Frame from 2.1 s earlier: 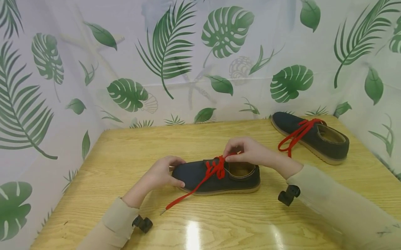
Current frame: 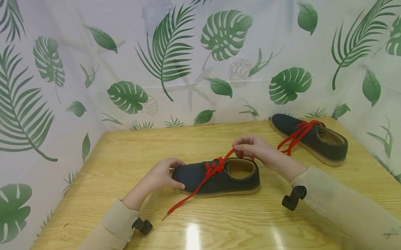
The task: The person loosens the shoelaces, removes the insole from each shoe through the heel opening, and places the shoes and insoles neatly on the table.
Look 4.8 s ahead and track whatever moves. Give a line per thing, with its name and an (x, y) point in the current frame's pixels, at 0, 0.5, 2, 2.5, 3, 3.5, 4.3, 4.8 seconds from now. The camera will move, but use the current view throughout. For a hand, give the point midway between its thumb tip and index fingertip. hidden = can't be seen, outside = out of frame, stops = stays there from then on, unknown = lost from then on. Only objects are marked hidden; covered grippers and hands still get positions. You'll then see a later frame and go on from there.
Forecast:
right hand: (236, 146) (229, 147) (229, 155) (233, 150) (234, 146) (234, 146) (227, 146) (229, 158)

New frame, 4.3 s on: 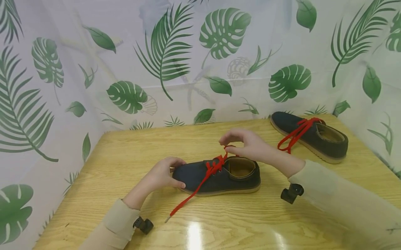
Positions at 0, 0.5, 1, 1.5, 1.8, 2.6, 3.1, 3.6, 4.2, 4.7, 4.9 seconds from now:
right hand: (227, 145) (229, 156) (230, 157) (229, 155) (229, 154) (233, 148) (233, 148) (228, 146) (228, 150) (227, 160) (229, 160)

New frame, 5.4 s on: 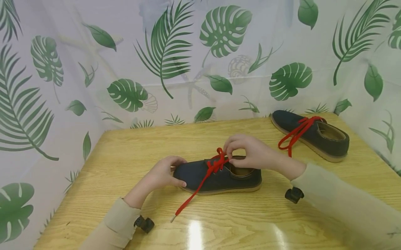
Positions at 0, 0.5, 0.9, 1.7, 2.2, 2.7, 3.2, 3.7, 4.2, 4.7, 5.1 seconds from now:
red shoelace: (219, 163) (219, 163) (219, 162) (215, 165) (221, 158) (224, 155) (223, 158) (219, 160) (217, 164) stops
right hand: (234, 158) (236, 159) (237, 158) (222, 161) (232, 135) (247, 128) (243, 137) (226, 150) (225, 157) (225, 161) (226, 162)

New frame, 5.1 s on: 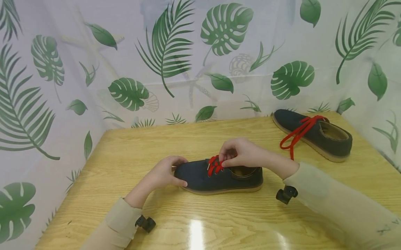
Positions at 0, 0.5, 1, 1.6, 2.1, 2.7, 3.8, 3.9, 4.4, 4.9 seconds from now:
red shoelace: (217, 164) (217, 164) (219, 164) (216, 165) (217, 164) (216, 164) (219, 160) (219, 160) (221, 157) (223, 153)
right hand: (227, 161) (228, 160) (228, 156) (225, 160) (227, 156) (226, 160) (227, 150) (228, 149) (229, 146) (231, 138)

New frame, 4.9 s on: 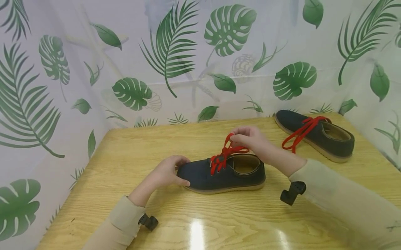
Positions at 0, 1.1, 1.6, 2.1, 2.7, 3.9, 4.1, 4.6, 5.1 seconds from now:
right hand: (233, 138) (248, 135) (250, 139) (237, 141) (234, 149) (249, 130) (253, 130) (255, 135) (249, 132)

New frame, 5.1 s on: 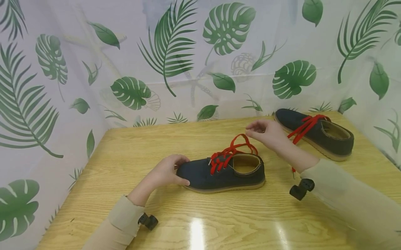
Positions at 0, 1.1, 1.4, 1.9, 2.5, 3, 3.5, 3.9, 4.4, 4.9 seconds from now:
red shoelace: (231, 151) (226, 155) (225, 156) (226, 154) (229, 152) (231, 152) (236, 150) (238, 150) stops
right hand: (248, 131) (233, 144) (233, 147) (234, 145) (240, 137) (249, 133) (257, 130) (264, 129) (274, 126) (275, 131)

